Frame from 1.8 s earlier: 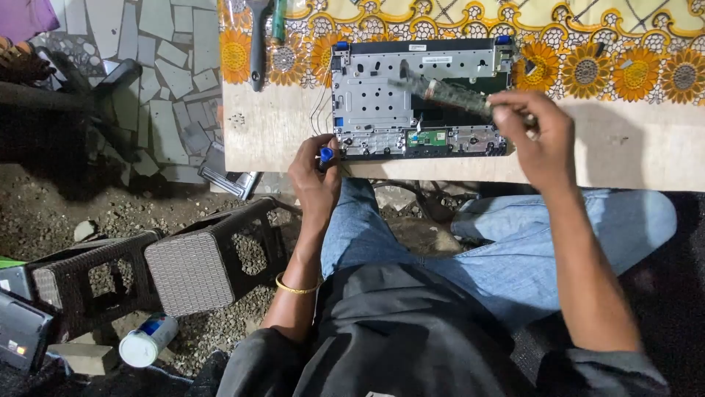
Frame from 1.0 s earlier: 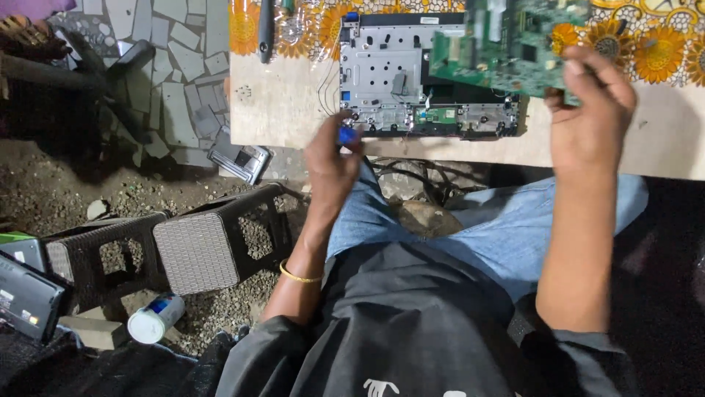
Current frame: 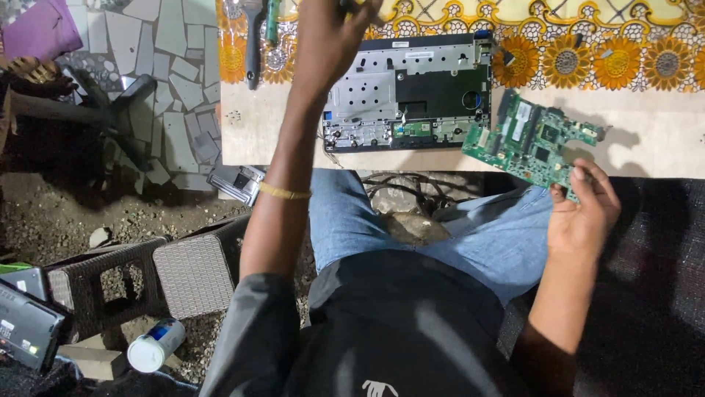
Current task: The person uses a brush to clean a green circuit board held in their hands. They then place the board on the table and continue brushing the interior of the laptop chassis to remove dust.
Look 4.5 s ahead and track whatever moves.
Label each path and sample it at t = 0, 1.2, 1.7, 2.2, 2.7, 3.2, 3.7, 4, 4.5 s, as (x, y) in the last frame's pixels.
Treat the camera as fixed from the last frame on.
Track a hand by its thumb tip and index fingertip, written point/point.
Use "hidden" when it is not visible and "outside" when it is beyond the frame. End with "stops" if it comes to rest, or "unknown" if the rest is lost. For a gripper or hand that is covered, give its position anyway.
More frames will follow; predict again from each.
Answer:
green circuit board: (533, 141) (566, 118) (585, 51) (556, 63) (584, 66) (591, 104) (508, 150) (486, 154) (495, 146)
blue-capped screwdriver: hidden (339, 224) (344, 236) (344, 233) (344, 234) (301, 154) (310, 88) stops
paintbrush with dark handle: (253, 17) (253, 17) (253, 17) (253, 17) (253, 17) (253, 17) (253, 17) (246, 43) (221, 69)
right hand: (572, 173)/(579, 164) (607, 165)/(607, 151) (589, 100)/(604, 84) (552, 110)/(560, 95) (558, 121)/(574, 97) (553, 177)/(572, 150) (504, 203)/(511, 191) (499, 201)/(512, 181) (504, 200)/(519, 183)

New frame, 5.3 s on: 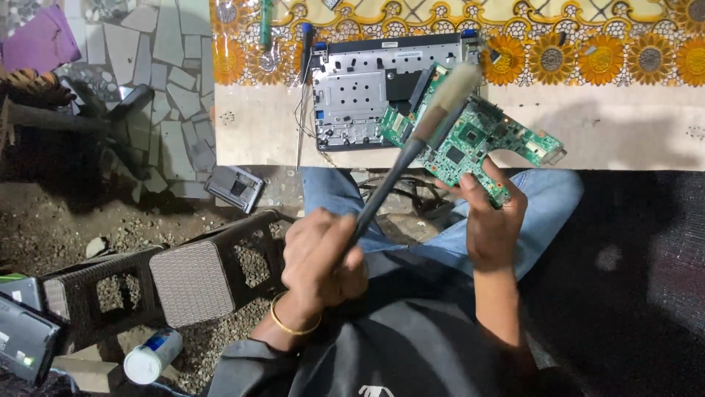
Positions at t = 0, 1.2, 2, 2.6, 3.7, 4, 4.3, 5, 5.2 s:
green circuit board: (465, 137) (451, 148) (466, 147) (497, 131) (480, 119) (477, 124) (462, 122) (464, 135) (461, 135)
paintbrush with dark handle: (414, 147) (417, 157) (413, 247) (420, 200) (466, 233) (395, 172) (431, 183) (375, 152) (409, 177)
left hand: (364, 255)/(362, 224) (406, 203)/(408, 192) (404, 245)/(397, 258) (390, 236)/(397, 222) (445, 272)/(454, 258) (379, 233)/(392, 213) (420, 240)/(426, 219) (364, 217)/(370, 189) (400, 239)/(400, 222)
right hand: (467, 180)/(482, 159) (459, 188)/(474, 170) (480, 184)/(489, 166) (505, 174)/(514, 159) (534, 158)/(506, 142) (520, 158)/(501, 149) (509, 154)/(490, 144) (533, 162)/(495, 153) (532, 165)/(499, 153)

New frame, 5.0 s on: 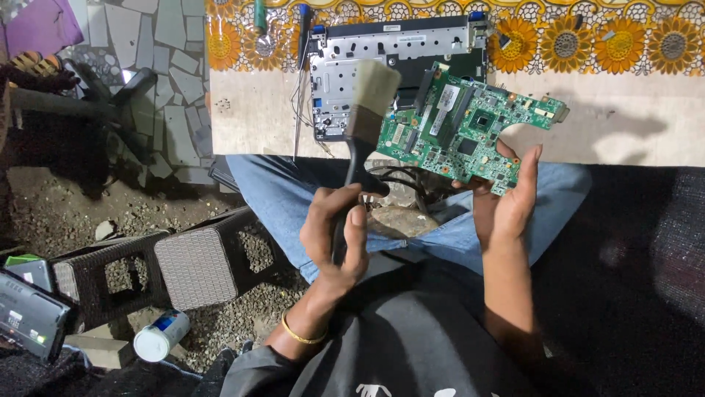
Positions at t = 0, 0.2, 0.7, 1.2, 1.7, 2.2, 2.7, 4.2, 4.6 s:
green circuit board: (467, 126) (464, 126) (483, 137) (488, 124) (475, 122) (456, 140) (464, 145) (445, 164) (456, 162)
paintbrush with dark handle: (359, 149) (400, 173) (444, 235) (437, 224) (366, 183) (429, 215) (296, 148) (368, 168) (391, 235)
left hand: (354, 213)/(362, 184) (393, 235)/(394, 218) (423, 259)/(435, 262) (412, 245)/(424, 244) (332, 226)/(338, 205) (405, 245)/(412, 245) (305, 218)/(311, 192) (363, 228)/(376, 220) (392, 248)/(381, 269)
right hand: (538, 155)/(499, 146) (537, 158)/(504, 144) (514, 161)/(507, 152) (544, 162)/(521, 155) (563, 153)/(507, 134) (517, 171)/(502, 156) (501, 167)/(499, 157) (484, 175)/(485, 164) (490, 175)/(490, 165)

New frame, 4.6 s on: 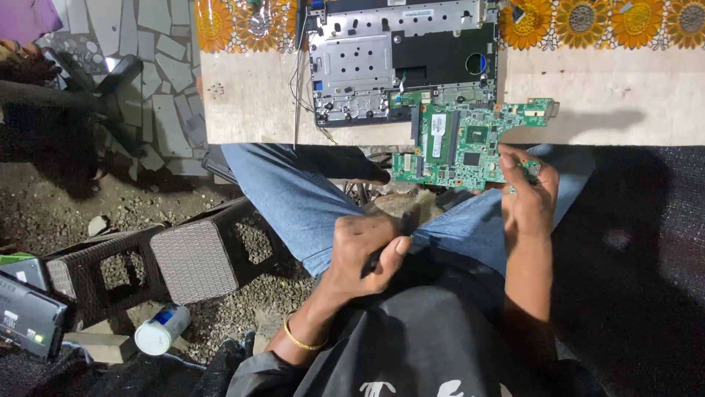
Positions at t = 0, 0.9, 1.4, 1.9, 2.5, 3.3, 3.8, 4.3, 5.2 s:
green circuit board: (465, 146) (455, 145) (477, 137) (488, 132) (483, 139) (469, 148) (469, 148) (468, 145) (410, 71)
paintbrush with dark handle: (403, 225) (394, 221) (362, 186) (358, 151) (393, 202) (384, 152) (408, 163) (426, 167) (298, 143)
left hand: (406, 239)/(392, 260) (391, 241)/(391, 250) (301, 247)/(349, 224) (331, 211)/(330, 190) (360, 226)/(378, 228) (361, 224)/(366, 197) (385, 228)/(392, 204) (424, 225)/(420, 196) (269, 198)/(285, 178)
right hand: (502, 158)/(501, 148) (491, 160)/(491, 147) (517, 150)/(503, 145) (530, 149)/(521, 144) (526, 151)/(524, 145) (513, 160)/(510, 156) (516, 158)/(514, 154) (510, 155)/(507, 153) (460, 71)/(437, 71)

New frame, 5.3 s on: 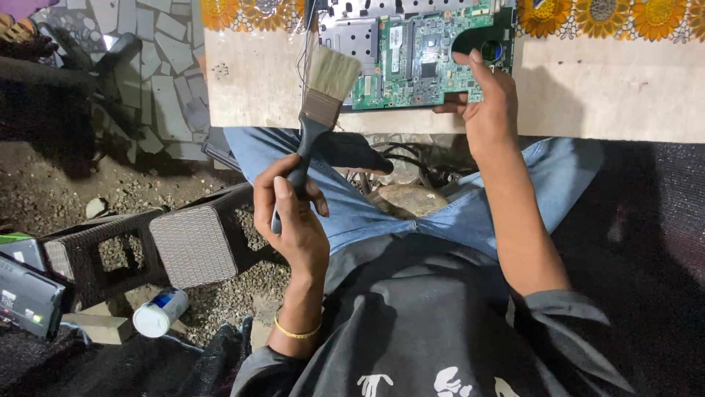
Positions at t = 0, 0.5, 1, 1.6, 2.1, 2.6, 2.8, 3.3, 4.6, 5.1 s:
green circuit board: (424, 60) (411, 59) (415, 61) (454, 76) (457, 59) (446, 54) (447, 55) stops
left hand: (280, 182)/(296, 163) (274, 179)/(293, 160) (271, 181)/(288, 162) (262, 181)/(280, 159) (268, 183)/(286, 164) (266, 183)/(284, 165) (268, 184)/(285, 165) (269, 183)/(288, 164) (278, 176)/(297, 158) (280, 174)/(297, 158)
right hand: (475, 56)/(451, 55) (448, 60)/(444, 69) (447, 87)/(459, 60) (496, 106)/(498, 82) (499, 92)/(502, 67) (483, 83)/(484, 59) (483, 83)/(484, 58) (492, 78)/(496, 55) (493, 103)/(521, 58) (490, 101)/(510, 60)

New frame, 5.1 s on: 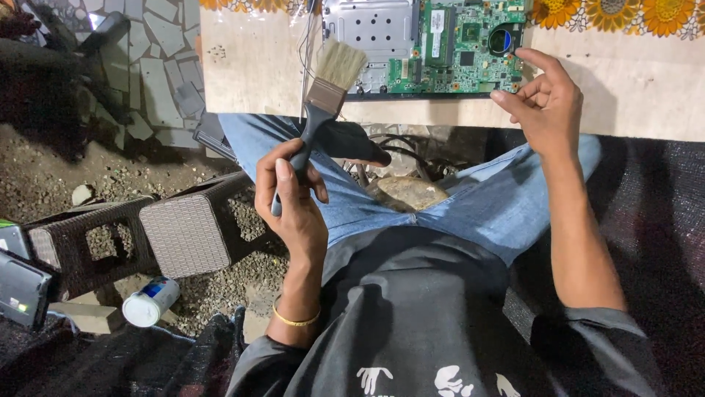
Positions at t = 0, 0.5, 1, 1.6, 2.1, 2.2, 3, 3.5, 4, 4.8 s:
green circuit board: (460, 46) (460, 46) (460, 46) (460, 46) (460, 46) (460, 46) (482, 35) (597, 59) (581, 204) (577, 235)
paintbrush with dark handle: (318, 114) (318, 113) (325, 110) (333, 111) (323, 119) (323, 120) (426, 117) (440, 90) (400, 56) (491, 105)
left hand: (282, 165)/(300, 149) (284, 164)/(301, 147) (291, 159)/(309, 143) (297, 158)/(314, 143) (289, 165)/(305, 151) (289, 167)/(306, 151) (418, 139)/(423, 128) (417, 139)/(407, 143) (411, 65)/(406, 56) (497, 156)/(495, 141)
right hand: (495, 94)/(518, 52) (420, 73)/(441, 34) (406, 83)/(425, 38) (505, 87)/(522, 73) (488, 91)/(527, 69) (493, 88)/(528, 66) (524, 86)/(535, 64) (600, 127)/(626, 114) (624, 206)/(614, 191) (619, 216)/(597, 214)

